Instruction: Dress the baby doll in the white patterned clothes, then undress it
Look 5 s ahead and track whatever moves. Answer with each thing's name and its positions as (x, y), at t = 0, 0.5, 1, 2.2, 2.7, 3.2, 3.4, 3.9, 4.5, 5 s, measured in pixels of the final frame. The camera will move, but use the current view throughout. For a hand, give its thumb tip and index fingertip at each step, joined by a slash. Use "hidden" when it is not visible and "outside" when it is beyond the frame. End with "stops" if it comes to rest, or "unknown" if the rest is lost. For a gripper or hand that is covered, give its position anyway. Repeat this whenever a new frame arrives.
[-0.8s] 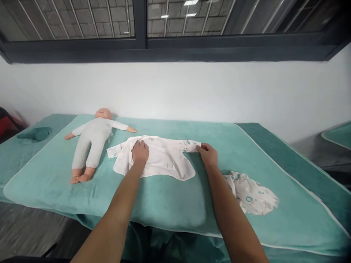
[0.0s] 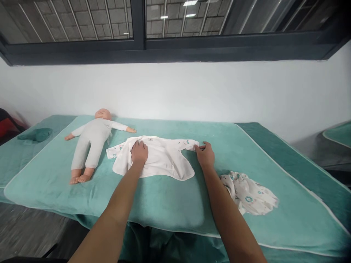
white patterned baby shirt: (156, 156) (156, 156) (156, 156) (156, 156) (153, 157) (153, 157) (153, 157) (149, 157) stops
left hand: (144, 145)/(144, 143) (144, 145)/(144, 143) (144, 144)/(144, 143) (144, 145)/(144, 143) (144, 145)/(144, 145) (146, 146)/(145, 142) (148, 154)/(150, 150) (143, 178)/(146, 173) (140, 180)/(143, 182) (136, 180)/(142, 180)
right hand: (195, 145)/(202, 142) (193, 146)/(195, 140) (200, 141)/(202, 137) (189, 150)/(186, 147) (154, 146)/(150, 142) (152, 145)/(154, 139) (151, 145)/(154, 139) (151, 145)/(154, 139) (149, 146)/(153, 139) (147, 166)/(146, 156)

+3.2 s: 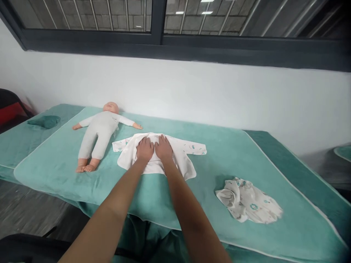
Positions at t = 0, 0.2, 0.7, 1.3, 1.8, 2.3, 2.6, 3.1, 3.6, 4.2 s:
left hand: (151, 143)/(150, 139) (153, 151)/(155, 148) (146, 174)/(150, 170) (143, 175)/(146, 177) (139, 175)/(146, 175) (140, 174)/(145, 174) (140, 174)/(145, 175) (142, 172)/(144, 170) (143, 174)/(145, 170) (139, 173)/(142, 167)
right hand: (157, 142)/(160, 136) (157, 143)/(160, 137) (156, 143)/(160, 137) (155, 144)/(159, 137) (151, 162)/(151, 153) (174, 183)/(169, 175) (183, 181)/(177, 175) (191, 180)/(184, 178) (186, 181)/(177, 180) (147, 153)/(150, 145)

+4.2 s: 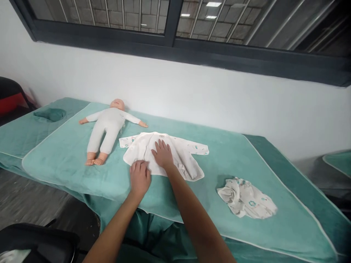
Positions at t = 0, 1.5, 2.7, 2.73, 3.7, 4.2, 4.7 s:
baby doll: (110, 121) (110, 121) (110, 124) (110, 125) (164, 148) (166, 150) (168, 149)
left hand: (146, 168)/(149, 163) (134, 167)/(136, 166) (99, 126)/(104, 126) (99, 126)/(105, 126) (159, 156)/(153, 143) unknown
right hand: (153, 150)/(156, 142) (139, 146)/(138, 138) (120, 109)/(123, 116) (120, 109)/(123, 116) (169, 124)/(168, 127) (149, 137)/(148, 132) (143, 134)/(145, 132)

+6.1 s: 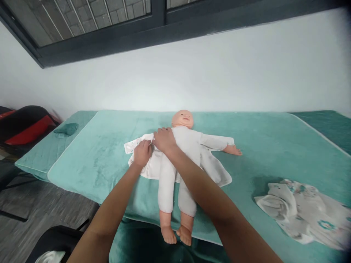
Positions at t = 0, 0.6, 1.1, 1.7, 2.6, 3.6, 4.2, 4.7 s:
baby doll: (182, 150) (180, 152) (180, 150) (170, 149) stops
white patterned baby shirt: (178, 159) (178, 157) (178, 156) (173, 155) (172, 155) stops
left hand: (149, 145)/(151, 143) (142, 140)/(144, 141) (144, 141)/(144, 140) (145, 144)/(149, 144) (142, 154)/(143, 144) (141, 161)/(141, 156) (170, 181)/(177, 178) (179, 170)/(178, 155)
right hand: (155, 138)/(156, 137) (200, 139)/(199, 140) unknown

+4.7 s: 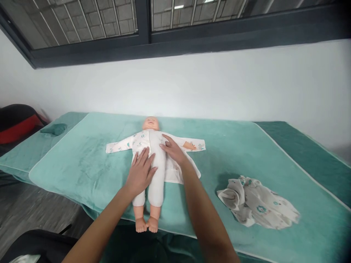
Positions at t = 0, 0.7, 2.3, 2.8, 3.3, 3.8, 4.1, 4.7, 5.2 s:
left hand: (155, 167)/(156, 154) (144, 177)/(146, 169) (166, 139)/(169, 137) (173, 141)/(172, 136) (151, 129)/(155, 132) (146, 150)/(146, 145) (139, 158)/(141, 151) (151, 137)/(153, 132) (131, 147)/(133, 147)
right hand: (160, 144)/(161, 135) (190, 138)/(190, 141) (201, 131)/(196, 140) (193, 137)/(188, 134) (169, 170)/(157, 154) (168, 148)/(168, 150) (172, 146)/(173, 142) (159, 164)/(161, 165) (162, 150)/(166, 155)

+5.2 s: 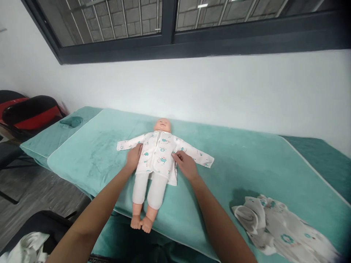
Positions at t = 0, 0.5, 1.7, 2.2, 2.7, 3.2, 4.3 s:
baby doll: (157, 153) (161, 147) stops
white patterned baby shirt: (157, 153) (162, 147) (162, 147) (161, 147) (161, 147) (160, 148) (163, 141)
left hand: (141, 147)/(143, 147) (149, 139)/(149, 137) (146, 169)/(147, 155) (136, 167)/(141, 160) (137, 168)/(142, 163) (140, 159)/(144, 156) (147, 147)/(150, 144)
right hand: (173, 154)/(176, 160) (177, 149)/(179, 143) (174, 173)/(173, 173) (180, 174)/(179, 173) (182, 176)/(180, 171) (182, 164)/(182, 161) (179, 165)/(178, 156)

